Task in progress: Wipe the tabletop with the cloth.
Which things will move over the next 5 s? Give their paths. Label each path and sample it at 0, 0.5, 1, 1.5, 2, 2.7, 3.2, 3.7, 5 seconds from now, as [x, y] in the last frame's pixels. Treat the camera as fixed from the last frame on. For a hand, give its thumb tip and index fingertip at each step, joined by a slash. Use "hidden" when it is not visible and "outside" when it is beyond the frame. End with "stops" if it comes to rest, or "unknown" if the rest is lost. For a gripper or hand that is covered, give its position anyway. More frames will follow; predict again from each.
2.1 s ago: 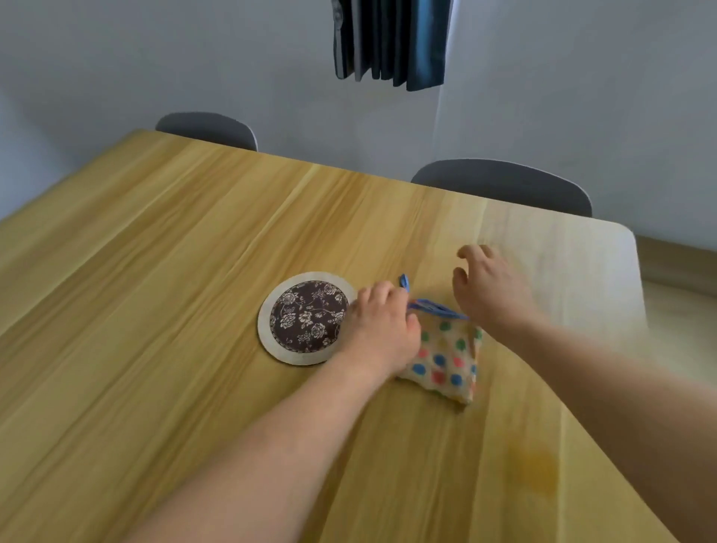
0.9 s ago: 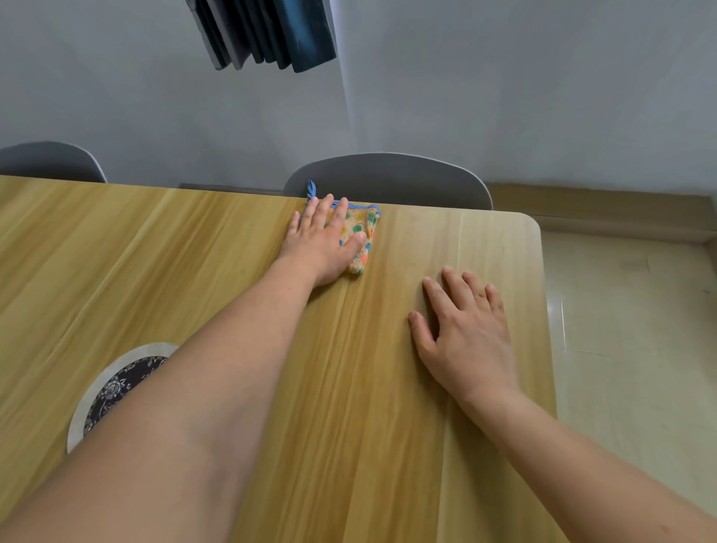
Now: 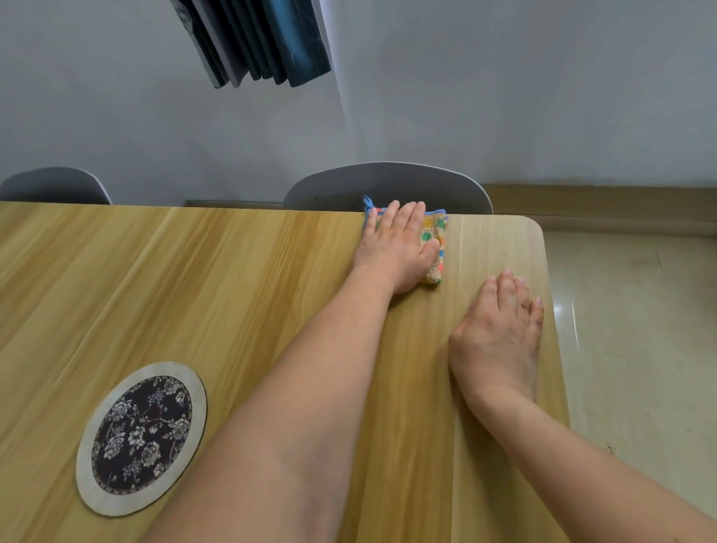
polka-dot cloth with blue trim: [407, 245] [386, 328] [370, 425] [370, 420] [366, 473] outside outside outside outside
left hand: [431, 238]/[417, 202] [416, 319]/[401, 271] [404, 415]/[386, 346] [400, 413]/[384, 350] [399, 470]/[381, 397] outside outside outside outside
right hand: [484, 312]/[500, 274] [481, 311]/[497, 273] [484, 315]/[496, 272] outside/[475, 483] [468, 534]/[479, 466] outside/[477, 472] outside/[483, 508] outside outside

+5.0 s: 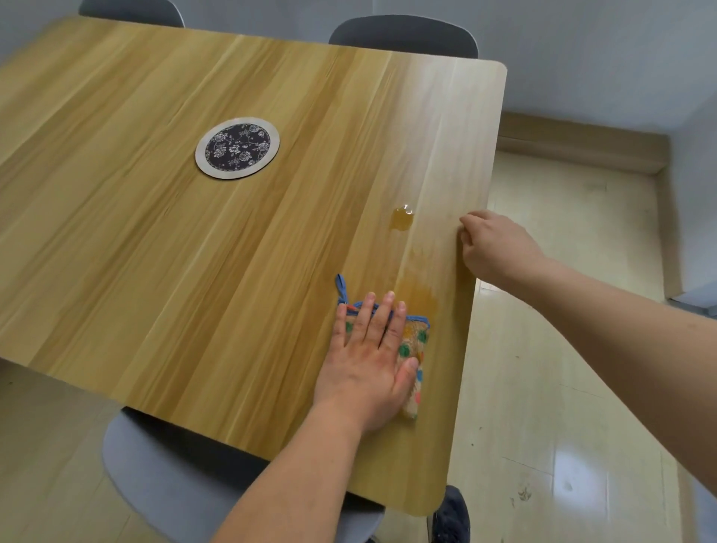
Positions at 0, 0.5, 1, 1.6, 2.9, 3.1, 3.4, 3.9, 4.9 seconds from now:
polka-dot cloth with blue trim: [381, 359] [403, 265] [412, 194] [422, 145] [439, 77] [441, 75] [439, 72] [456, 75] [476, 70]
left hand: [412, 350]/[398, 296] [429, 256]/[414, 214] [436, 186]/[423, 150] [444, 137]/[432, 105] [457, 69]/[449, 45] [434, 54]/[431, 37] [421, 69]/[421, 59] [438, 68]/[438, 59] [403, 78]/[385, 57]
right hand: [468, 229]/[467, 236] [459, 174]/[468, 152] [461, 172]/[465, 151] [483, 102]/[485, 92] [488, 71]/[490, 87] [479, 56]/[476, 59] [457, 67]/[450, 60] [473, 75]/[468, 72] [462, 63]/[455, 50]

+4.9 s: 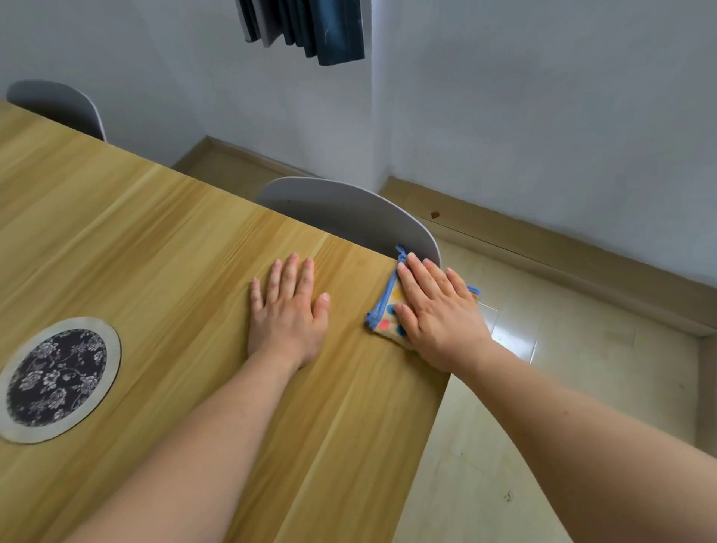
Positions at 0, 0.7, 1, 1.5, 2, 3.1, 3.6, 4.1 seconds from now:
polka-dot cloth with blue trim: [421, 309] [415, 317] [387, 395] [390, 399] [384, 397] outside outside outside
left hand: [320, 292]/[304, 255] [318, 294]/[300, 258] [319, 291]/[302, 255] [278, 370]/[263, 319] [203, 478]/[193, 412] [165, 508]/[151, 446] outside outside
right hand: [399, 302]/[402, 263] [394, 310]/[395, 271] [362, 388]/[368, 338] [364, 393]/[368, 341] [357, 393]/[365, 341] outside/[255, 526] outside/[248, 530] outside

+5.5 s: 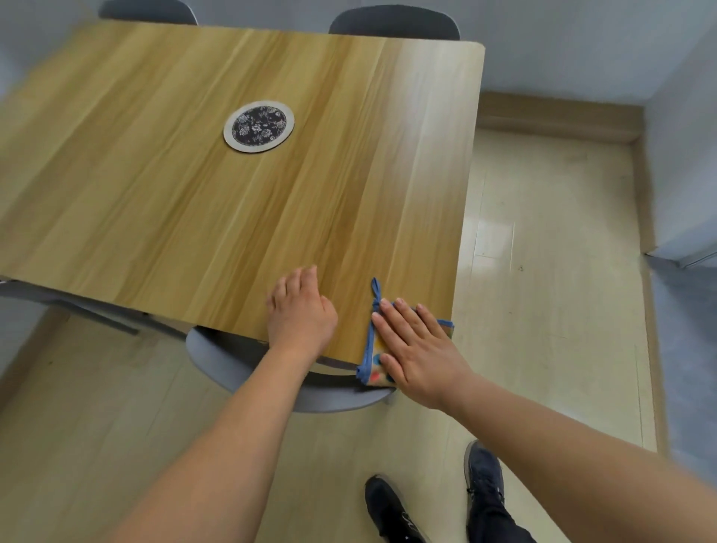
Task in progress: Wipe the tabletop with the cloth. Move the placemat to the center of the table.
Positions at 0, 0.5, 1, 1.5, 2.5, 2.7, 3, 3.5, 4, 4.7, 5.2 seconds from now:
polka-dot cloth with blue trim: [403, 350] [407, 353] [377, 310] [59, 195] outside outside outside outside outside stops
round terracotta placemat with dark border: hidden outside outside outside outside outside outside outside outside [23, 101] [146, 101]
left hand: [318, 296]/[307, 263] [389, 332]/[399, 303] [343, 300]/[349, 295] [15, 170]/[21, 176] outside outside outside outside outside outside [126, 92]/[125, 88]
right hand: [382, 352]/[378, 314] [431, 331]/[430, 327] [410, 295]/[406, 293] [141, 174]/[154, 178] outside outside outside outside outside [51, 108]/[57, 104] [170, 114]/[172, 108]

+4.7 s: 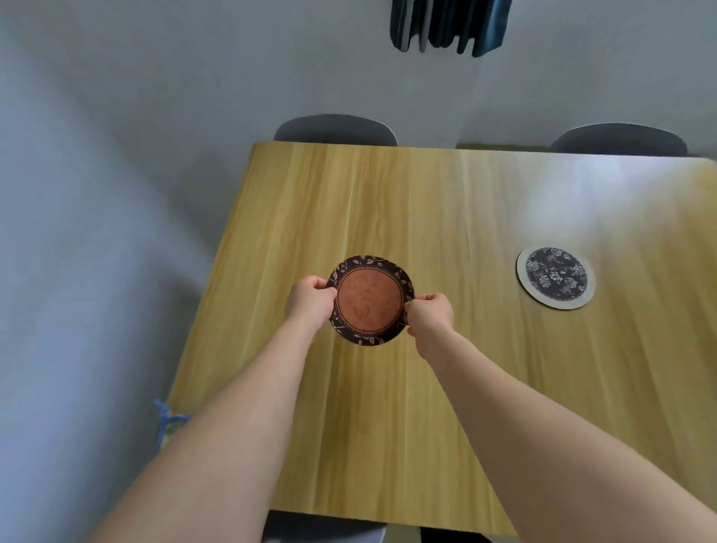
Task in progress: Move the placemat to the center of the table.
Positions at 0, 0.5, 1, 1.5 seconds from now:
round floral placemat with pale border: [556, 277] [556, 277] [549, 275] [516, 287]
round terracotta placemat with dark border: [369, 300] [451, 266] stops
left hand: [332, 290]/[334, 291] [417, 254]/[420, 252] [525, 259]/[514, 257] [494, 278]/[495, 283]
right hand: [413, 309]/[413, 301] [489, 280]/[486, 273] [594, 285]/[592, 285] [567, 293]/[565, 291]

